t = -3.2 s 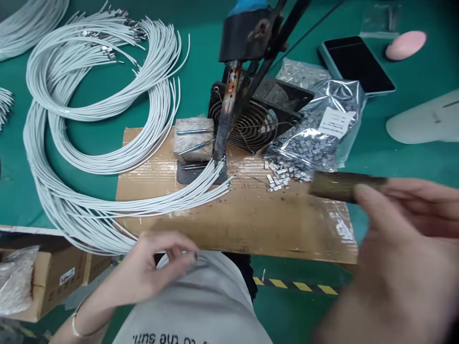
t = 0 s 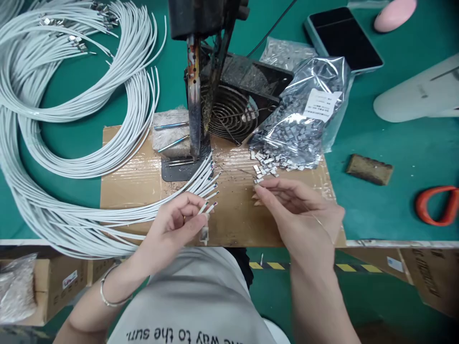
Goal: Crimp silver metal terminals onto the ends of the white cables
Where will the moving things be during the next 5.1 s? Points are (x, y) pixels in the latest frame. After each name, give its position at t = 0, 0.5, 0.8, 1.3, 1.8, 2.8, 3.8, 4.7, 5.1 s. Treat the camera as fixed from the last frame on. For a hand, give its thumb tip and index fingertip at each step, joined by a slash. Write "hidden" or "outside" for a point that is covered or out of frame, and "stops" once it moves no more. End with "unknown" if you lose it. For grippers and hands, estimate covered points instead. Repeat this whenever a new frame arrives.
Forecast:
thin solder wire: (316, 219) (260, 222) (258, 223) (251, 220) (262, 218) (254, 235) (269, 238) (256, 232) (264, 234)
pair of white cables: (201, 210) (199, 209) (197, 218) (200, 216) (194, 216) (192, 214) (188, 225) stops
small silver terminal: (255, 186) (217, 206) (217, 211) (213, 216) (213, 215) (208, 212) (216, 220) (212, 208) (214, 210)
left hand: (213, 211)/(207, 215) (207, 205)/(207, 220) (212, 216)/(203, 220) (209, 213)/(207, 232) (207, 215)/(206, 233) (205, 212)/(197, 229) (209, 222)/(202, 237) (207, 204)/(203, 217) (208, 209)/(204, 219)
right hand: (254, 186)/(260, 185) (220, 207)/(217, 209) (219, 206)/(212, 205) (216, 214)/(217, 217) (223, 207)/(224, 204) (212, 213)/(207, 212) (216, 222)/(217, 229) (213, 211)/(207, 211) (215, 209)/(209, 213)

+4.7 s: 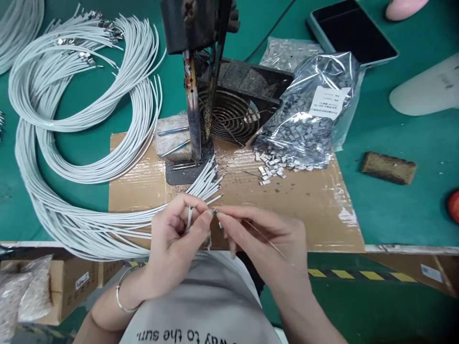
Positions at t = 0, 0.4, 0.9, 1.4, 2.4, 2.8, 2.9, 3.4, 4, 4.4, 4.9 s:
thin solder wire: (264, 236) (272, 237) (279, 221) (273, 221) (265, 237) (273, 232) (275, 229) (272, 229) (249, 217) (252, 214) (250, 206)
pair of white cables: (189, 224) (191, 225) (184, 220) (187, 219) (184, 214) (184, 214) (185, 215) (186, 215) (175, 197) (172, 190) (172, 183)
small silver terminal: (216, 211) (218, 213) (237, 208) (228, 208) (216, 209) (231, 204) (228, 204) (218, 205) (204, 184) (201, 173) (201, 167)
left hand: (211, 208)/(207, 220) (212, 213)/(208, 222) (206, 207)/(203, 216) (209, 210)/(207, 220) (205, 203)/(202, 214) (205, 203)/(203, 213) (206, 204)/(204, 214) (209, 206)/(205, 217) (198, 188)/(195, 194) (195, 178)/(195, 182) (193, 170)/(195, 174)
right hand: (217, 215)/(211, 214) (219, 212)/(213, 217) (234, 198)/(233, 201) (228, 201)/(230, 203) (219, 209)/(213, 205) (234, 205)/(229, 197) (231, 201)/(226, 200) (221, 201)/(215, 202) (249, 189)/(245, 208) (216, 183)/(220, 194) (216, 177)/(220, 185)

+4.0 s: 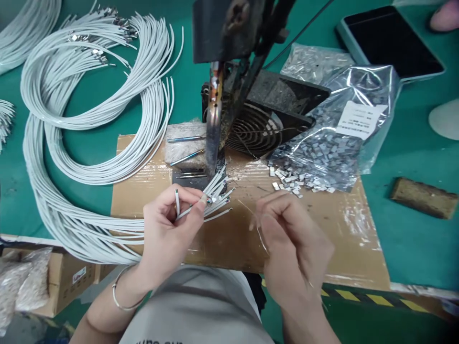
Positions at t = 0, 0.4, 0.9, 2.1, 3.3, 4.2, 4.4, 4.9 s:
thin solder wire: (263, 243) (268, 244) (267, 235) stops
pair of white cables: (181, 211) (179, 203) (179, 196) stops
small silver terminal: (213, 200) (211, 188) (212, 181) stops
left hand: (206, 203)/(203, 210) (204, 192)/(204, 197) (202, 182)/(205, 189) (201, 181)/(202, 189) (203, 184)/(202, 193) stops
right hand: (263, 210)/(258, 231) (228, 201)/(232, 214) (228, 194)/(233, 205) (225, 197)/(231, 205) stops

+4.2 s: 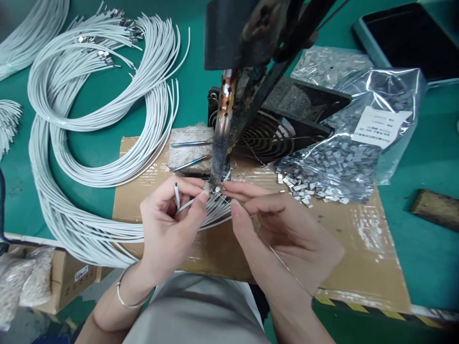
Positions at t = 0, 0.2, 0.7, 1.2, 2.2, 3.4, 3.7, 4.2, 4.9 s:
thin solder wire: (274, 251) (274, 252) (274, 252) (272, 252) (273, 251) (270, 249) (270, 252) (271, 256) (348, 261)
pair of white cables: (181, 204) (180, 206) (180, 205) (181, 206) (181, 206) (181, 207) (181, 207) (182, 210) (217, 277)
small silver terminal: (217, 189) (217, 189) (217, 190) (216, 191) (217, 191) (218, 192) (218, 193) (218, 196) (251, 281)
left hand: (207, 191)/(208, 201) (207, 192)/(208, 201) (206, 192)/(209, 202) (205, 191)/(207, 201) (206, 191)/(209, 202) (209, 193)/(210, 204) (209, 193)/(208, 203) (208, 197)/(210, 207) (237, 268)/(244, 287)
right hand: (229, 208)/(237, 218) (229, 208)/(236, 216) (230, 207)/(236, 218) (230, 208)/(235, 218) (229, 206)/(233, 216) (231, 205)/(231, 212) (229, 207)/(229, 211) (233, 208)/(234, 213) (290, 209)/(292, 210)

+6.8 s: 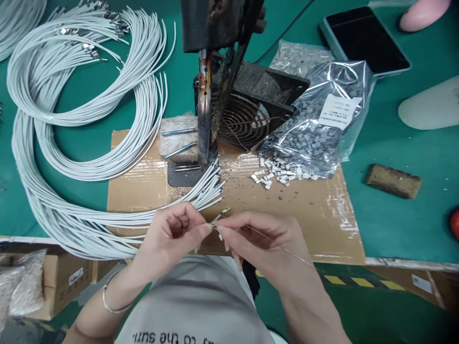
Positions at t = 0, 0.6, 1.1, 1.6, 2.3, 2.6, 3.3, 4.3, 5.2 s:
thin solder wire: (276, 246) (255, 251) (269, 239) (287, 237) (277, 260) (285, 242) (280, 239) (269, 242) (266, 240)
pair of white cables: (198, 232) (196, 226) (189, 225) (192, 226) (194, 233) (195, 234) (193, 227) (186, 225) (186, 224)
small silver terminal: (215, 226) (214, 216) (215, 216) (215, 219) (212, 226) (214, 228) (213, 220) (213, 216) (214, 215)
left hand: (216, 222)/(200, 236) (210, 214)/(207, 225) (210, 217)/(207, 222) (212, 216)/(204, 226) (219, 231)/(199, 229) (220, 232)/(199, 231) (211, 216)/(201, 226) (210, 214)/(202, 221) (211, 214)/(201, 222)
right hand: (214, 226)/(215, 233) (215, 223)/(209, 226) (218, 218)/(207, 218) (227, 213)/(221, 214) (225, 223)/(207, 224) (228, 219)/(216, 221) (228, 217)/(221, 218) (220, 219)/(213, 219) (222, 218)/(215, 219)

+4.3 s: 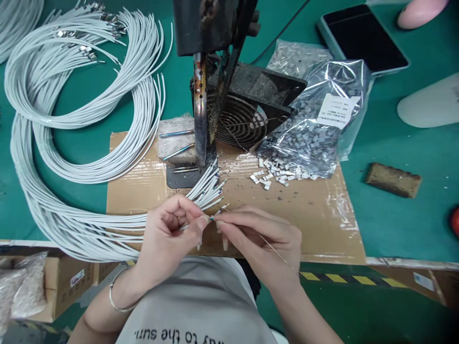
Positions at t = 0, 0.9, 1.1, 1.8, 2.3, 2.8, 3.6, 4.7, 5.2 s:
thin solder wire: (268, 245) (265, 243) (271, 255) (275, 236) (270, 236) (269, 242) (268, 234) (256, 219) (256, 218)
pair of white cables: (185, 227) (185, 227) (185, 227) (188, 227) (188, 226) (188, 224) (180, 198) (177, 188) (176, 186)
small silver terminal: (212, 218) (213, 217) (213, 216) (218, 218) (216, 219) (215, 216) (203, 186) (204, 173) (203, 173)
left hand: (209, 216)/(201, 223) (210, 216)/(200, 224) (209, 216)/(200, 223) (209, 219)/(204, 226) (206, 218)/(203, 225) (208, 217)/(203, 224) (202, 190)/(194, 193) (201, 178)/(194, 181) (198, 175)/(194, 180)
right hand: (219, 221)/(212, 221) (221, 220)/(214, 221) (228, 220)/(219, 218) (222, 212)/(221, 214) (220, 211)/(217, 214) (219, 211)/(216, 213) (238, 200)/(241, 210) (217, 194)/(226, 197) (218, 190)/(226, 195)

